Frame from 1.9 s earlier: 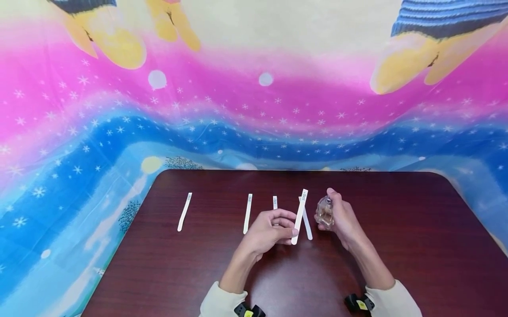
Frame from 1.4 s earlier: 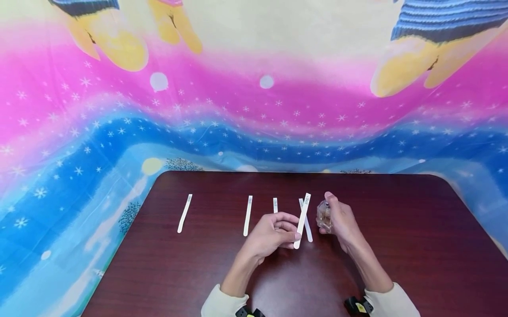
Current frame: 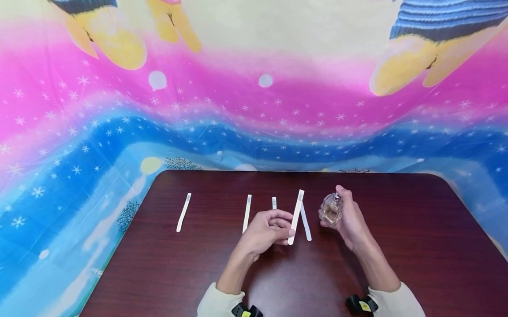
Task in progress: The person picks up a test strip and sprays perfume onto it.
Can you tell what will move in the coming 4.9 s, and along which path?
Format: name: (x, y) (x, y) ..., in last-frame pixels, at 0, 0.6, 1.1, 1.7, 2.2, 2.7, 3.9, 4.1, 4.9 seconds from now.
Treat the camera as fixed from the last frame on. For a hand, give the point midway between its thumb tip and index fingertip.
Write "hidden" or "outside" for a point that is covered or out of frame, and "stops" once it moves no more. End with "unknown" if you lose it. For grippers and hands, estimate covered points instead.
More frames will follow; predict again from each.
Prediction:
glass perfume bottle: (331, 208) (332, 208) (335, 208) (338, 208) (340, 211) (350, 213) (362, 216) stops
white paper test strip: (296, 217) (291, 215) (281, 210) (267, 206) (253, 207) (238, 205) (219, 206) (219, 207) (217, 211)
left hand: (298, 227) (292, 226) (282, 220) (268, 215) (252, 217) (236, 215) (217, 214) (216, 215) (214, 218)
right hand: (335, 195) (334, 194) (338, 195) (341, 194) (342, 196) (352, 199) (365, 202) stops

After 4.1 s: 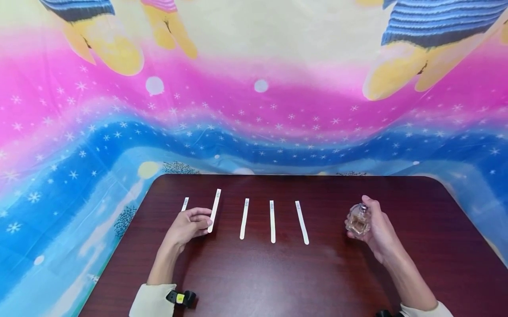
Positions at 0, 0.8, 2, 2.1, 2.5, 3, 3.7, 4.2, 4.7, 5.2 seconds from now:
left hand: (213, 218) (212, 221) (211, 222) (212, 222) (225, 221) (241, 222) (247, 224) stops

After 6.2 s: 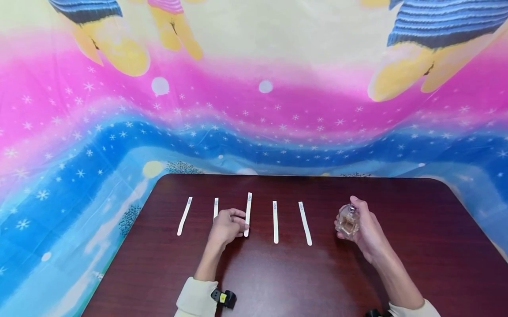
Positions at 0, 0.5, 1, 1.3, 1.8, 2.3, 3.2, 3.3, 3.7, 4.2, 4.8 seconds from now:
glass perfume bottle: (348, 220) (344, 219) (337, 218) (333, 217) (331, 216) (329, 214) (325, 214) stops
white paper test strip: (248, 214) (251, 214) (255, 216) (262, 216) (274, 218) (281, 218) (287, 220) (289, 221) (293, 222) (297, 224) (301, 226)
left hand: (249, 223) (252, 223) (257, 224) (263, 224) (276, 226) (282, 227) (289, 229) (291, 229) (294, 230) (299, 233) (304, 236)
right hand: (350, 206) (344, 205) (338, 204) (334, 203) (333, 202) (331, 200) (326, 200) stops

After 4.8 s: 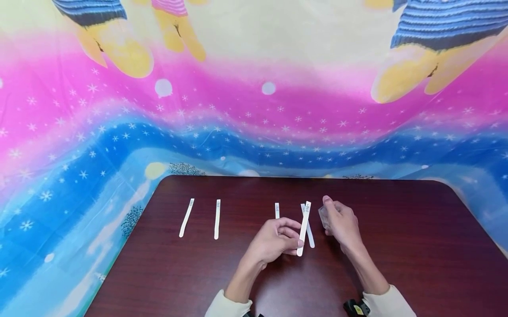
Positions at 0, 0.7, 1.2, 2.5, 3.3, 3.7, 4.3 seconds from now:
glass perfume bottle: (325, 217) (328, 215) (329, 215) (333, 213) (341, 214) stops
white paper test strip: (304, 228) (300, 226) (293, 222) (275, 214) (260, 216) (254, 216) (249, 217)
left hand: (307, 238) (303, 235) (295, 231) (276, 222) (261, 223) (255, 223) (250, 226)
right hand: (326, 205) (331, 202) (333, 202) (336, 199) (343, 200) stops

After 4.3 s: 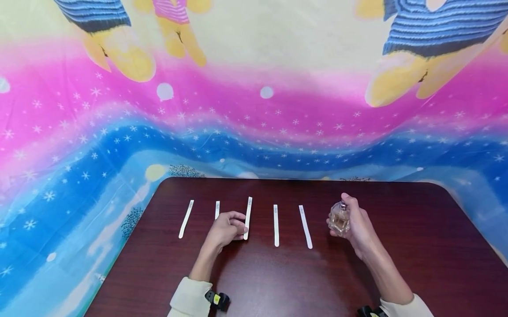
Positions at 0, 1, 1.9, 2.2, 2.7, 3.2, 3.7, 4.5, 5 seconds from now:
white paper test strip: (276, 225) (276, 225) (276, 225) (276, 225) (278, 222) (283, 219) (284, 220) (288, 213) (292, 212)
left hand: (249, 226) (249, 227) (274, 230) (280, 233) (280, 233) (277, 232) (282, 233) (285, 222) (288, 226)

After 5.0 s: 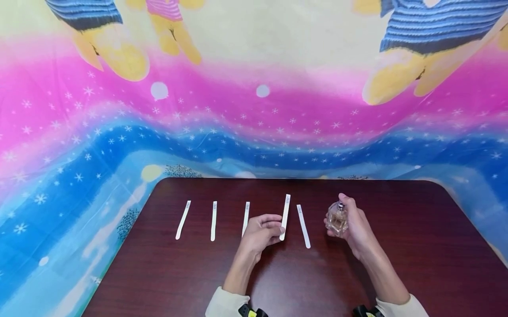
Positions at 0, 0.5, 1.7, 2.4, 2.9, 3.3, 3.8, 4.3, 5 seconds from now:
white paper test strip: (285, 217) (295, 221) (307, 228) (309, 227) (312, 227) (314, 228) (307, 225) (295, 221) (282, 219)
left hand: (286, 226) (296, 230) (310, 236) (312, 237) (315, 238) (317, 238) (310, 235) (298, 230) (285, 227)

